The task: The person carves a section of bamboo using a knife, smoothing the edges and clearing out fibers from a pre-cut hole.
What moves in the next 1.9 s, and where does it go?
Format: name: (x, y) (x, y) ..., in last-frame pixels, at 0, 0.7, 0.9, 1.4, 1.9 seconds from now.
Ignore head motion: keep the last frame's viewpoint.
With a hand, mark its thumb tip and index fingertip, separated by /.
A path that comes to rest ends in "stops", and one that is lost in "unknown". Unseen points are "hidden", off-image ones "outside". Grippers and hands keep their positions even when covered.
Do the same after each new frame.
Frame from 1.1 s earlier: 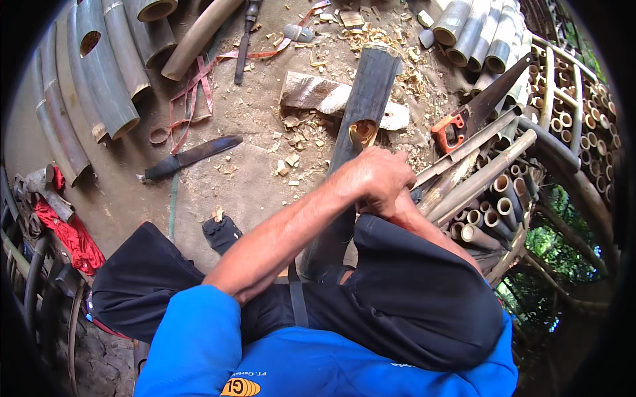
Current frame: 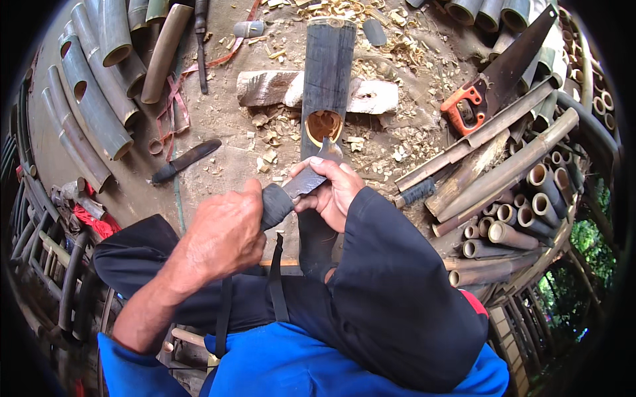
carving knife with gray wrapped handle: (293, 191) (293, 179) (274, 156) (302, 171) (325, 183)
left hand: (248, 232)/(243, 210) (299, 226)/(280, 212) (246, 200)/(229, 176) (273, 151)/(270, 150) (317, 228)/(311, 216)
right hand: (317, 160)/(296, 171) (289, 149)/(290, 168) (294, 129)/(280, 137) (329, 129)/(312, 128) (325, 154)/(321, 176)

